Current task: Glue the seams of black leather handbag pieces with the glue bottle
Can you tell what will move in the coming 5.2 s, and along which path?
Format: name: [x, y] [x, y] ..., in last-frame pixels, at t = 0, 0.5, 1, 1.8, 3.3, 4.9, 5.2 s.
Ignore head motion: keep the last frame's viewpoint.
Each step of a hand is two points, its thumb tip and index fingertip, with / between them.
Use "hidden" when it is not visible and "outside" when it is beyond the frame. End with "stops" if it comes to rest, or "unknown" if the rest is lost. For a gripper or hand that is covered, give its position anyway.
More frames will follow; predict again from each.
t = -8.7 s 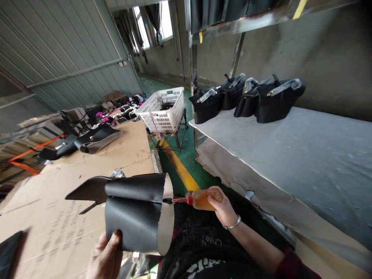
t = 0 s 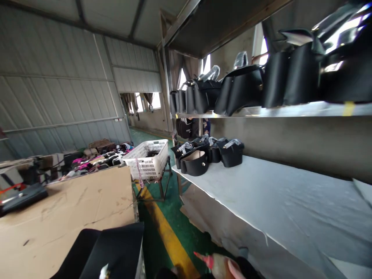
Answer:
glue bottle with red nozzle: hidden hidden [199, 244] [183, 232] [183, 239] hidden [192, 272]
black leather handbag piece: hidden hidden hidden [114, 272] [117, 274] [117, 267] [117, 253]

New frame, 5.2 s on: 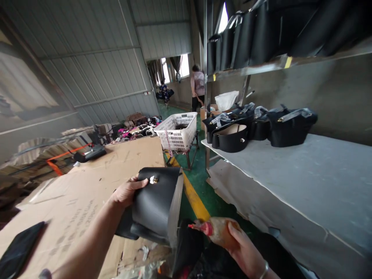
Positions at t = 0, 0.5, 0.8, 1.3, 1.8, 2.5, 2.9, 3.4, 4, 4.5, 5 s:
glue bottle with red nozzle: [220, 231] [218, 217] [211, 207] [208, 208] [208, 217] [208, 212] [207, 226] [209, 228] [211, 221] [208, 225] [210, 221]
left hand: [149, 183]/[152, 180] [137, 215]/[141, 213] [138, 218]/[142, 217] [140, 217]/[142, 216] [141, 218]/[142, 218] [142, 219]/[143, 219] [142, 218]/[142, 218] stops
right hand: [227, 223]/[218, 220] [226, 215]/[225, 210] [215, 207]/[218, 200] [210, 207]/[213, 201] [212, 213]/[214, 211] [210, 212]/[214, 206] [212, 220]/[210, 219] [213, 225]/[215, 221] [215, 218]/[217, 215] [213, 219]/[214, 219] [215, 216]/[216, 215]

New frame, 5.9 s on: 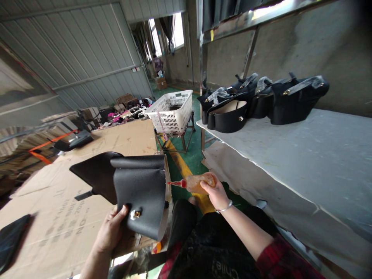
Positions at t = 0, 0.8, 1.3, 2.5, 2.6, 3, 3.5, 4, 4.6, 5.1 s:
glue bottle with red nozzle: [198, 184] [200, 208] [203, 206] [200, 201] [199, 199] [197, 195] [199, 194] [197, 200] [200, 205] [195, 192]
black leather handbag piece: [137, 192] [136, 189] [135, 187] [128, 202] [128, 205] stops
left hand: [129, 206]/[130, 205] [129, 206]/[131, 205] [130, 205]/[132, 203] [132, 230]/[131, 228] [131, 233]/[130, 233] [132, 243]/[126, 247] [128, 236]/[126, 240] stops
right hand: [201, 182]/[204, 178] [203, 206]/[205, 201] [205, 208]/[211, 200] [204, 198]/[207, 193] [204, 197]/[206, 192] [202, 193]/[204, 189] [203, 191]/[205, 187] [202, 197]/[204, 192] [206, 202]/[205, 197] [199, 189]/[201, 185]

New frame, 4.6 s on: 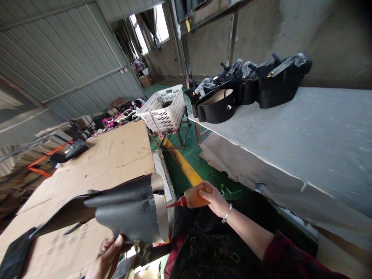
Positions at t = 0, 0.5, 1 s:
glue bottle with red nozzle: [195, 197] [189, 185] [193, 197]
right hand: [200, 193]/[200, 188] [192, 182]/[195, 178] [197, 192]/[199, 188]

